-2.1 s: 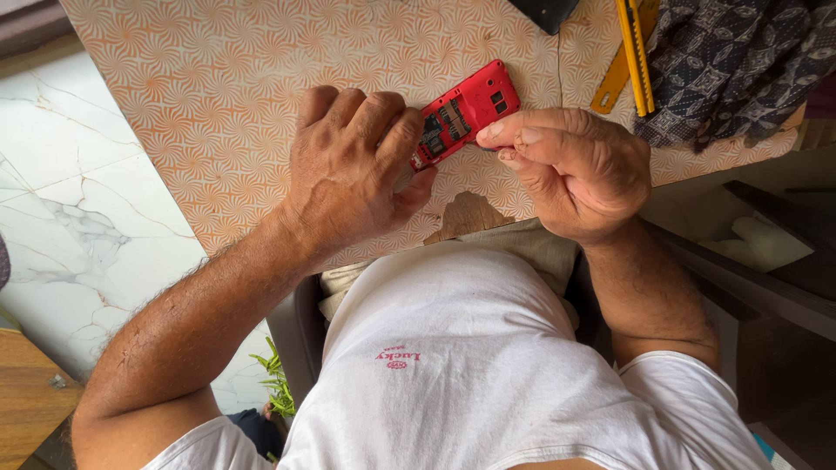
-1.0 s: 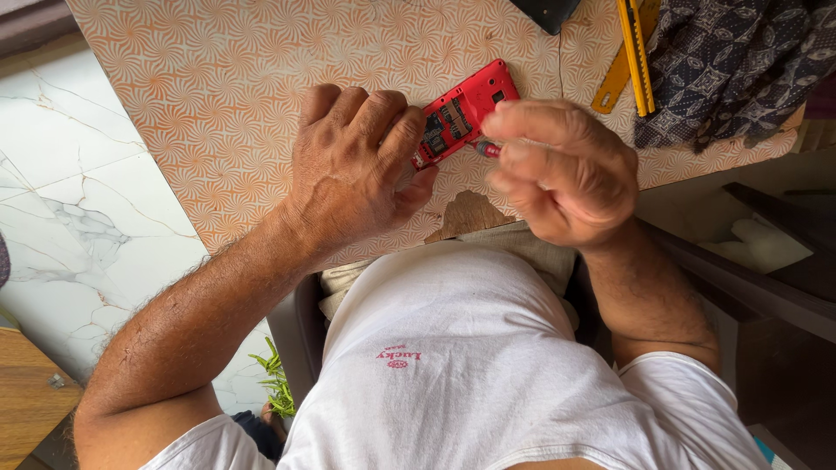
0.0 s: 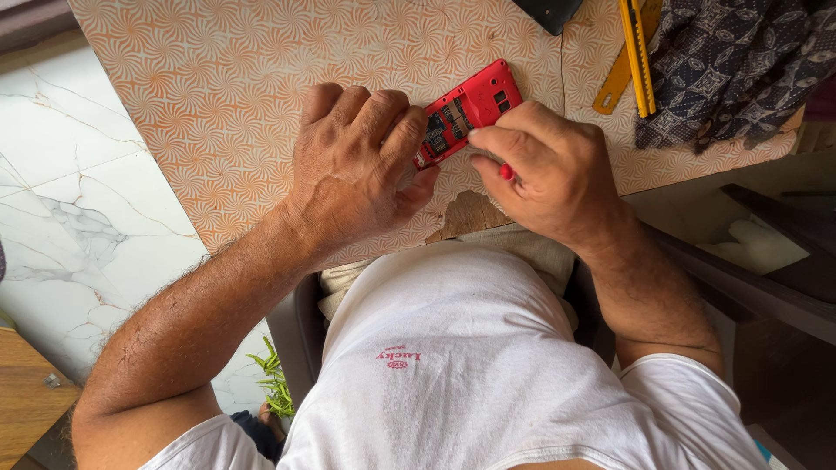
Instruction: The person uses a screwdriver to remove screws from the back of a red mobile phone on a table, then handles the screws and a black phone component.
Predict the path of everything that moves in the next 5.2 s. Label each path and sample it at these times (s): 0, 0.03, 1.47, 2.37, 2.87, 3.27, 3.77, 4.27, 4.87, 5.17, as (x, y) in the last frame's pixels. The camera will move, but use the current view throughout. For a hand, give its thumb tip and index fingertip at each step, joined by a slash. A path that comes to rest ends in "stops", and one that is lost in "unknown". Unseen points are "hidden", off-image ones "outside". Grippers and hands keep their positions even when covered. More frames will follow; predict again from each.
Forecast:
red mobile phone: (461, 117) (461, 118) (443, 148) (444, 179) (444, 179) (444, 179) (456, 178) (438, 166) (423, 164) (421, 161)
red precision screwdriver: (504, 170) (504, 170) hidden (592, 69) (642, 106) (618, 138) (598, 149) (598, 124) (548, 146) (545, 145)
left hand: (430, 168)/(422, 111) (430, 168)/(422, 111) (413, 177)/(406, 154) (403, 27)/(398, 6) (123, 49)/(103, 50) unknown
right hand: (473, 161)/(478, 139) (473, 160)/(477, 137) (412, 42)/(417, 31) (539, 64)/(571, 44) (562, 109)/(610, 64) (574, 145)/(596, 133) (659, 91)/(613, 105) (560, 137)/(573, 117) (549, 152)/(590, 153) (542, 148)/(594, 158)

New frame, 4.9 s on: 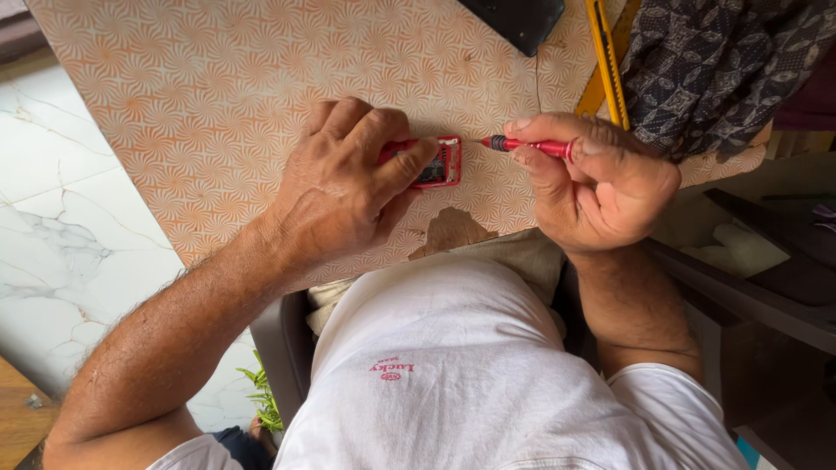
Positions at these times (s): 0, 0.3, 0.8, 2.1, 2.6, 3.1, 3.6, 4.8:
red mobile phone: (402, 164) (401, 162) (403, 162) (417, 194) (404, 169) stops
red precision screwdriver: (522, 146) (520, 145) (515, 139) (599, 196) (553, 160) (514, 139) (515, 133) (509, 149)
left hand: (415, 189)/(432, 145) (411, 191)/(427, 143) (410, 194)/(428, 143) (414, 226)/(393, 181) (401, 208)/(400, 159) stops
right hand: (524, 151)/(563, 153) (517, 148)/(567, 157) (520, 146)/(568, 137) (632, 204)/(732, 185) (565, 168)/(640, 160) (521, 145)/(572, 129) (522, 136)/(576, 122) (509, 158)/(553, 159)

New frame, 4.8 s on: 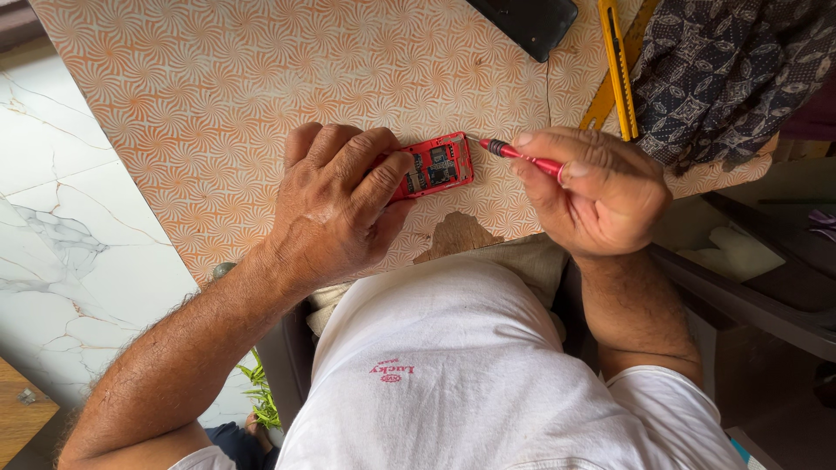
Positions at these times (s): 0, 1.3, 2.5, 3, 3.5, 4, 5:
red precision screwdriver: (520, 157) (524, 143) (506, 144) (503, 145) (501, 142) (508, 138) (508, 138)
right hand: (519, 165)/(564, 168) (521, 141)/(570, 151) (511, 164)/(543, 148) (503, 169)/(544, 148) (511, 159)/(534, 149) (513, 160)/(547, 139) (515, 162)/(545, 140)

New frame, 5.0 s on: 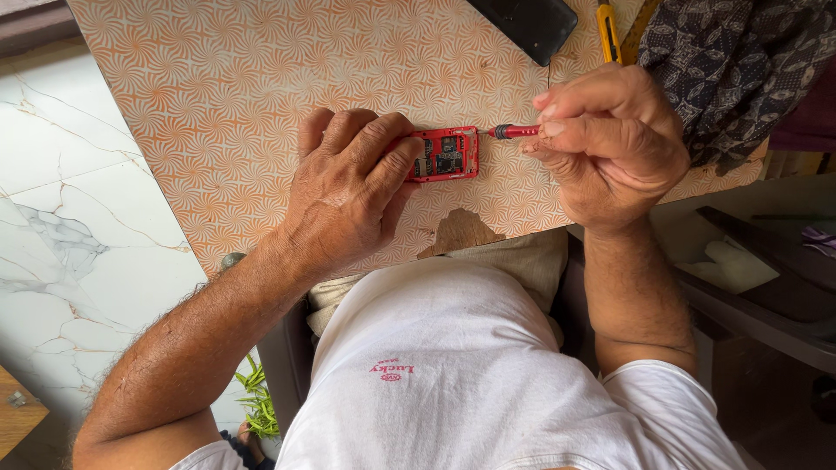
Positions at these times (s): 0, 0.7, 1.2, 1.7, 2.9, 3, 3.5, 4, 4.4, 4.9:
red mobile phone: (422, 155) (428, 153) (432, 152) (431, 151) (424, 160) (427, 159) (429, 157) (471, 179) stops
red precision screwdriver: (516, 131) (515, 132) (508, 133) (509, 130) (518, 134) (518, 133) (544, 123) (608, 71) (638, 54) (584, 170)
left hand: (415, 189)/(419, 141) (412, 188)/(421, 140) (413, 186)/(423, 140) (415, 185)/(423, 139) (410, 191)/(420, 143) (413, 190)/(420, 142) (416, 188)/(421, 139) (473, 141)/(478, 104) (534, 46)/(527, 37) (419, 201)/(438, 123)
right hand: (522, 154)/(551, 133) (521, 157)/(547, 133) (521, 150)/(535, 130) (523, 148)/(539, 135) (535, 145)/(553, 127) (532, 144)/(550, 122) (560, 122)/(589, 100) (617, 72)/(676, 56) (650, 55)/(703, 45) (592, 174)/(650, 160)

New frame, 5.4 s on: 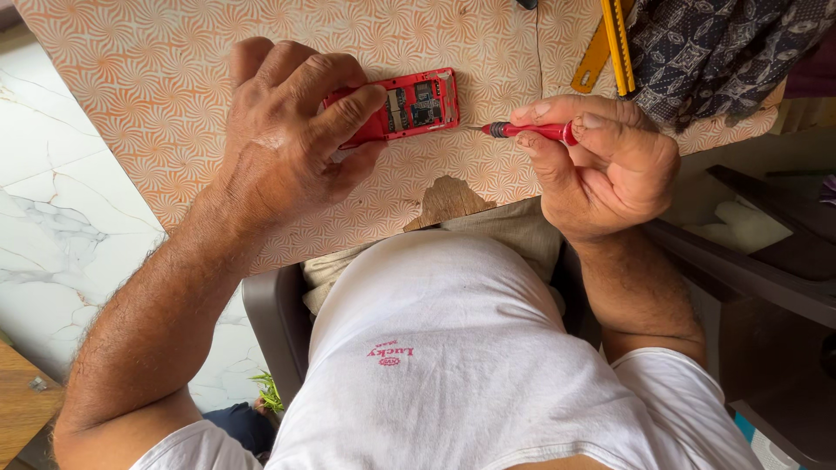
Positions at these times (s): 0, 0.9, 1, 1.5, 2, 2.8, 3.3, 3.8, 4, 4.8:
red precision screwdriver: (526, 131) (519, 115) (515, 116) (491, 124) (492, 123) (489, 124) (487, 123) (489, 128) (486, 121) (492, 118)
right hand: (528, 141)/(579, 123) (518, 118)/(568, 107) (512, 116)/(565, 110) (479, 145)/(512, 132) (481, 154)/(516, 139) (491, 156)/(515, 136) (497, 148)/(518, 135) (500, 149)/(512, 143) (500, 137)/(513, 130) (505, 134)/(512, 121)

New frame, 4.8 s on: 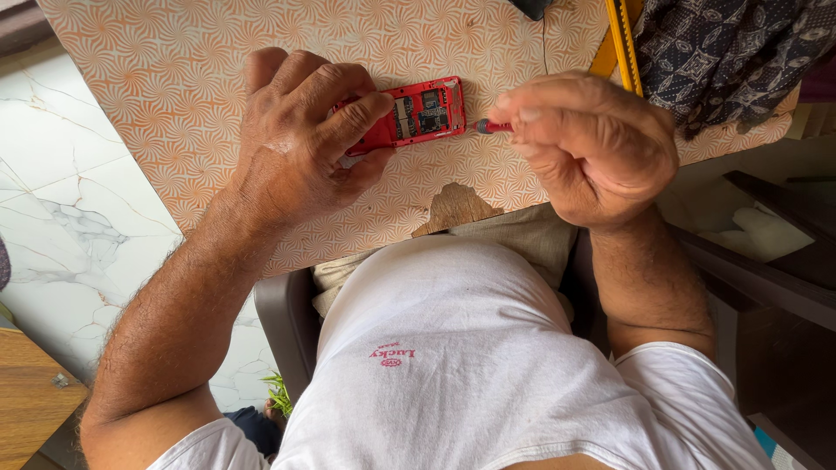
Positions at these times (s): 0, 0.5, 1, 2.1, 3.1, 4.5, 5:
right hand: (510, 142)/(516, 130) (503, 146)/(514, 131) (504, 145)/(513, 135) (505, 150)/(509, 143) (526, 118)/(541, 104) (507, 151)/(523, 132) (510, 154)/(511, 140)

